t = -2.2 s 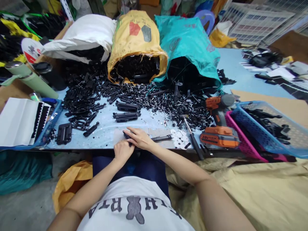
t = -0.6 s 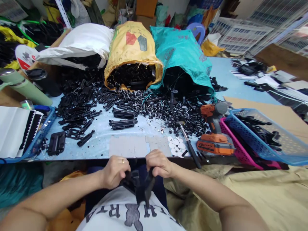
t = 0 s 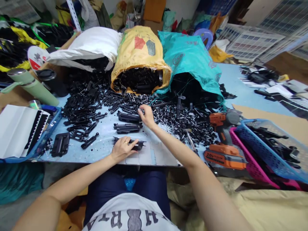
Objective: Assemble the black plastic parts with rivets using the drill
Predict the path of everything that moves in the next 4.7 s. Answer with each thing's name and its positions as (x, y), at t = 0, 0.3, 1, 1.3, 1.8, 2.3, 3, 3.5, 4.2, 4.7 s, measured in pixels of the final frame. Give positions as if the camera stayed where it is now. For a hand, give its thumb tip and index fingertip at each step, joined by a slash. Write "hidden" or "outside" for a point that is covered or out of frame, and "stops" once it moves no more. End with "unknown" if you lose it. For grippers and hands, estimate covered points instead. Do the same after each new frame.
black hinged plastic assembly: (131, 145) (128, 129) (126, 132) stops
black plastic channel piece: hidden (140, 89) (146, 133) (150, 147) (154, 157) (150, 154) (147, 150) (139, 153) (132, 149) (133, 150)
short black plastic arm: hidden hidden (92, 120) (112, 129) (134, 150) (137, 152) (142, 149) (129, 152) (123, 150) (122, 151)
long black plastic arm: hidden hidden hidden hidden hidden hidden hidden hidden (152, 142) (148, 158)
left hand: (137, 151)/(137, 139) (135, 133)/(134, 121) (97, 119)/(97, 117) (113, 132)/(120, 129) (132, 150)/(135, 144) (136, 152)/(139, 145) (139, 149)/(142, 140) (130, 149)/(127, 139) (137, 152)/(140, 145) (144, 163)/(140, 150)
right hand: (140, 111)/(139, 109) (136, 90)/(138, 89) (157, 138)/(156, 135) (157, 150)/(154, 142) (144, 160)/(141, 151) (145, 156)/(142, 146) (142, 152)/(142, 138) (142, 128)/(139, 122) (154, 144)/(157, 140) (148, 161)/(151, 156)

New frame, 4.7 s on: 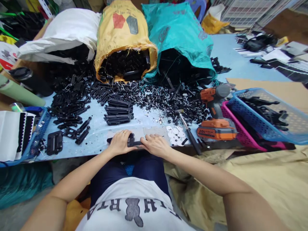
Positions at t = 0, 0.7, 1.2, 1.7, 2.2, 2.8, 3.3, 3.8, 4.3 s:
black plastic channel piece: (123, 137) (133, 135) (133, 135) (131, 135) (131, 134) (130, 135) (130, 137) stops
short black plastic arm: (112, 140) (126, 144) (126, 144) (124, 143) (125, 144) (123, 142) stops
long black plastic arm: (140, 143) (149, 141) (153, 139) (153, 139) (150, 138) (152, 138) (153, 137) (153, 141) (155, 144)
left hand: (137, 148)/(132, 136) (144, 107)/(145, 107) (115, 130)/(119, 129) (116, 132)/(120, 134) (120, 134)/(123, 131) (128, 143)/(125, 145) stops
right hand: (141, 146)/(144, 141) (151, 137)/(153, 134) (151, 109)/(149, 107) (146, 128)/(145, 126) (144, 134)/(143, 133) (123, 141)/(117, 133) (131, 137)/(120, 131) (130, 137)/(119, 130) (129, 138)/(120, 131)

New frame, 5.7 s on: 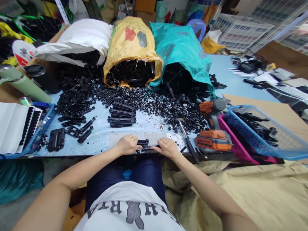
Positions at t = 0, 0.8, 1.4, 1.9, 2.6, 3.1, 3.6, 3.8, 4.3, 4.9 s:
black plastic channel piece: (140, 142) (124, 146) (134, 169) (125, 139) (120, 131) stops
long black plastic arm: (147, 150) (132, 147) (142, 169) hidden hidden hidden hidden hidden hidden hidden
black plastic channel piece: hidden hidden hidden hidden (110, 81) (143, 110) (154, 135) (140, 139) (139, 135) (136, 131)
short black plastic arm: hidden hidden (83, 133) (83, 133) (84, 132) (119, 138) (130, 137) (131, 137) (131, 134) (132, 129)
left hand: (140, 145)/(136, 141) (119, 138)/(112, 144) (123, 163)/(121, 159) (130, 144)/(131, 135) (84, 138)/(80, 136) (121, 141)/(122, 137) (130, 140)/(133, 135) (132, 138)/(134, 131) (129, 139)/(131, 129) (129, 134)/(133, 125)
right hand: (152, 148)/(160, 147) (126, 150)/(131, 140) (140, 156)/(139, 151) (118, 113)/(117, 113) (108, 85)/(111, 87) (142, 112)/(146, 104) (154, 141)/(152, 134) (139, 136)/(136, 127) (138, 140)/(137, 126) (135, 140)/(138, 124)

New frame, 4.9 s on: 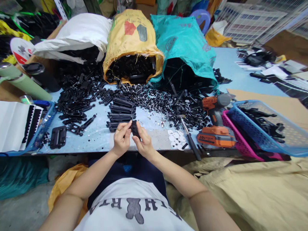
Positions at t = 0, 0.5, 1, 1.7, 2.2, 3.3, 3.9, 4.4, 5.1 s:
black plastic channel piece: (136, 130) (136, 130) (135, 138) (129, 137) (128, 139) (135, 139) (135, 139) (136, 140) (144, 182)
short black plastic arm: (131, 127) (131, 127) (124, 134) (118, 140) (117, 141) (125, 145) (125, 147) (125, 147) hidden
long black plastic arm: hidden hidden (181, 101) (144, 145) (143, 144) (154, 144) (154, 144) (151, 145) (156, 187)
left hand: (129, 132)/(132, 123) (130, 128)/(135, 121) (131, 142)/(139, 139) (144, 151)/(139, 137) (141, 150)/(137, 141) (121, 132)/(119, 136) (123, 135)/(122, 133) (125, 137)/(124, 133) (134, 166)/(136, 169)
right hand: (135, 138)/(138, 123) (135, 138)/(139, 123) (176, 96)/(183, 94) (145, 147)/(149, 144) (146, 146)/(149, 142) (164, 123)/(164, 121) (147, 137)/(147, 137) (146, 140)/(148, 141) (164, 180)/(162, 171)

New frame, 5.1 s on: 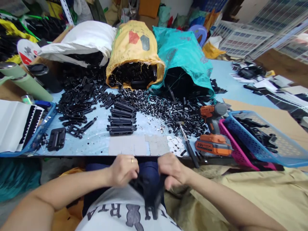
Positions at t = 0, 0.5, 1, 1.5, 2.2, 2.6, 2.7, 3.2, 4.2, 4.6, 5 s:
orange cordless drill: (213, 125) (213, 125) (212, 124) (206, 111) (133, 88) (129, 95) (128, 97) (123, 106) (105, 126) (134, 112) (157, 101)
black plastic channel piece: (143, 187) (130, 148) (124, 142) hidden hidden hidden hidden hidden hidden hidden hidden
left hand: (135, 170)/(136, 173) (133, 160)/(132, 144) (135, 113)/(130, 107) (140, 124)/(134, 113) (143, 128)/(137, 115) (143, 126)/(137, 115) (143, 127)/(136, 115) (137, 140)/(130, 125) (135, 139)/(130, 126) (127, 154)/(127, 132) (127, 150)/(126, 129)
right hand: (165, 185)/(162, 176) (157, 136)/(162, 126) (200, 117)/(204, 120) (184, 109)/(186, 106) (128, 100)/(130, 97) (125, 106)/(126, 105) (124, 107)/(126, 106) (120, 116)/(120, 114) (101, 138)/(103, 133) unknown

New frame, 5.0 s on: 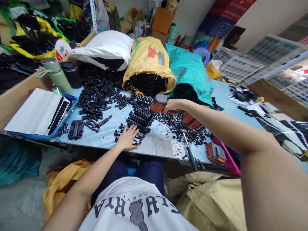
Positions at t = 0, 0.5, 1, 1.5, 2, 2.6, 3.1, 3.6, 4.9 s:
orange cordless drill: (173, 109) (174, 113) (173, 119) (166, 124) (163, 129) (200, 137) (214, 136) (210, 136) (210, 136)
right hand: (164, 114)/(166, 113) (165, 119)/(167, 118) (164, 127)/(160, 124) (159, 133)/(160, 130) (155, 139)/(155, 135) (189, 133)/(189, 130) (206, 131)/(213, 133) (147, 118)/(144, 114) unknown

